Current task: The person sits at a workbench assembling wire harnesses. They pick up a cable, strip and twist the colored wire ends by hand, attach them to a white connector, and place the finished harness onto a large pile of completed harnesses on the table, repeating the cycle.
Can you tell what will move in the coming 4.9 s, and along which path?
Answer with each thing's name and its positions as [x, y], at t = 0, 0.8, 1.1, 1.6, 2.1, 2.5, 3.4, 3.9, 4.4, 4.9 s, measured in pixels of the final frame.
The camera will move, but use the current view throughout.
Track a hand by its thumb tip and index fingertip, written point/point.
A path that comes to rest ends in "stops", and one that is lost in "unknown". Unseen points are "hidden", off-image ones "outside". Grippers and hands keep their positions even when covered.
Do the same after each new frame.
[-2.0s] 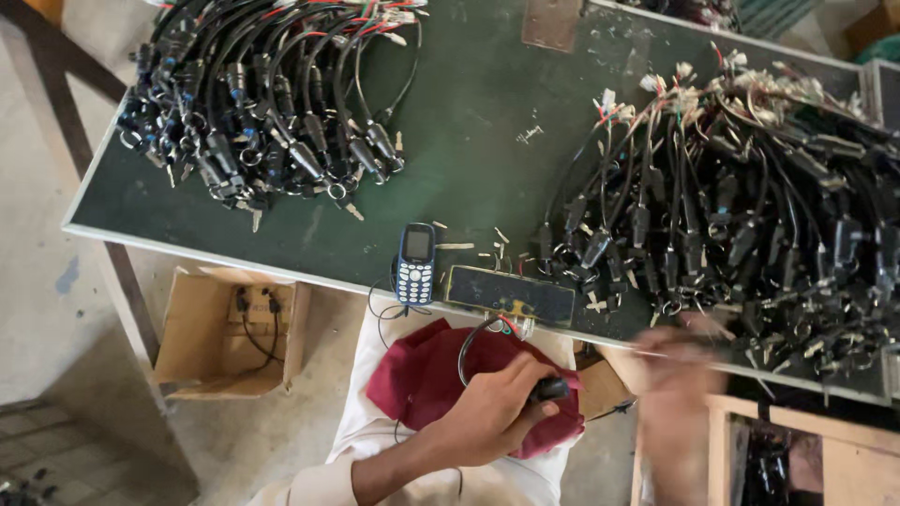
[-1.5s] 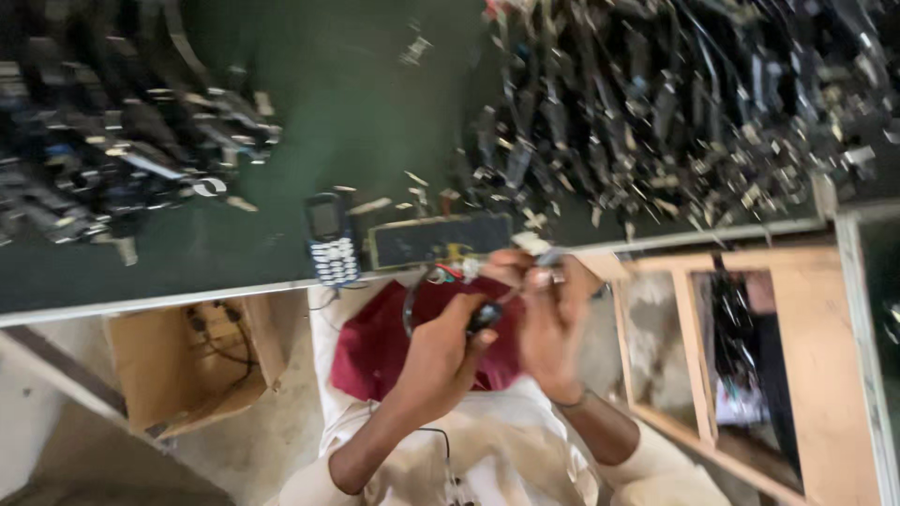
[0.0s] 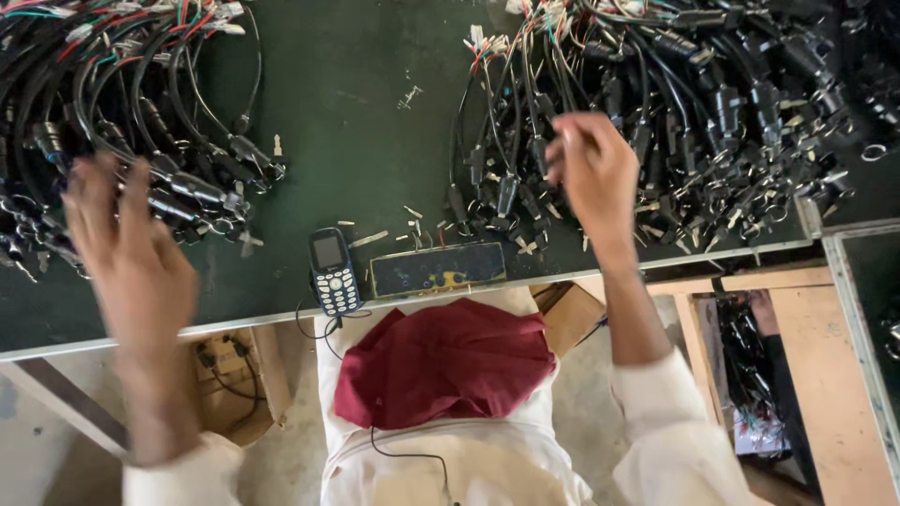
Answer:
black key-switch wire harness: [551, 141] [449, 290] [433, 299] [462, 326] [466, 331] [465, 333] [461, 342] [463, 344] [462, 332] [462, 345]
left hand: [162, 224]/[163, 166] [452, 294]/[472, 285] [435, 307]/[456, 307] [464, 331]/[472, 331] [472, 334]/[461, 323] [460, 337]/[463, 331] [463, 337]/[467, 341] [466, 341]/[466, 345] [463, 333]/[465, 335] [467, 342]/[467, 344]
right hand: [555, 134]/[552, 126] [477, 307]/[468, 306] [478, 295]/[465, 285] [476, 307]/[458, 316] [479, 315]/[464, 312] [473, 319]/[463, 317] [467, 329]/[469, 332] [473, 328]/[473, 331] [477, 315]/[475, 323] [474, 331]/[477, 341]

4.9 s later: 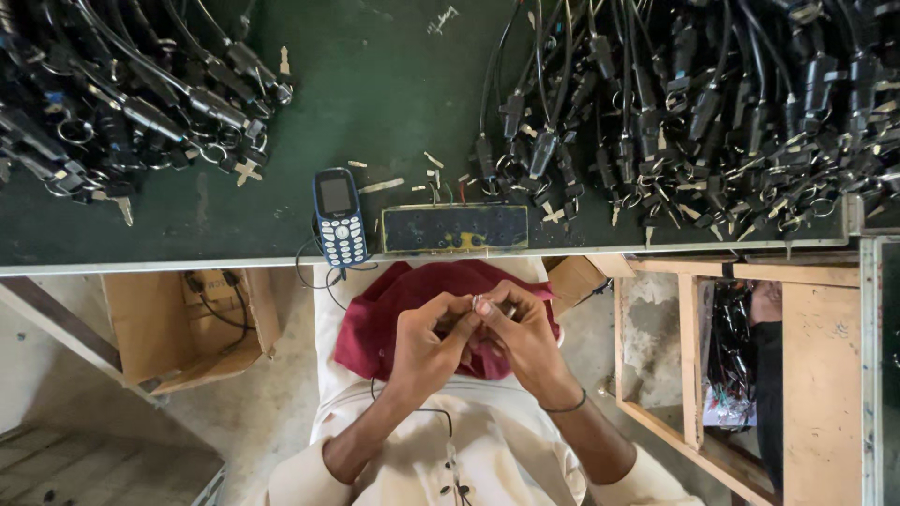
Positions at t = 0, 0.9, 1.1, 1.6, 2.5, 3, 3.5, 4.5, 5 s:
black key-switch wire harness: [471, 316] [462, 309] [468, 305] [466, 309] [467, 323] [465, 323] [456, 322] [443, 319] [438, 298]
left hand: [476, 314]/[476, 315] [465, 270]/[462, 280] [470, 266]/[465, 275] [464, 263]/[458, 272] [456, 276]/[448, 281] [457, 278]/[450, 280] [450, 268]/[446, 270] [436, 258]/[437, 271] [491, 344]/[499, 306]
right hand: [485, 302]/[487, 313] [512, 281]/[498, 282] [510, 275]/[497, 290] [489, 265]/[487, 293] [468, 264]/[465, 274] [468, 266]/[468, 282] [468, 265]/[465, 278] [443, 317]/[424, 304] [508, 330]/[503, 323]

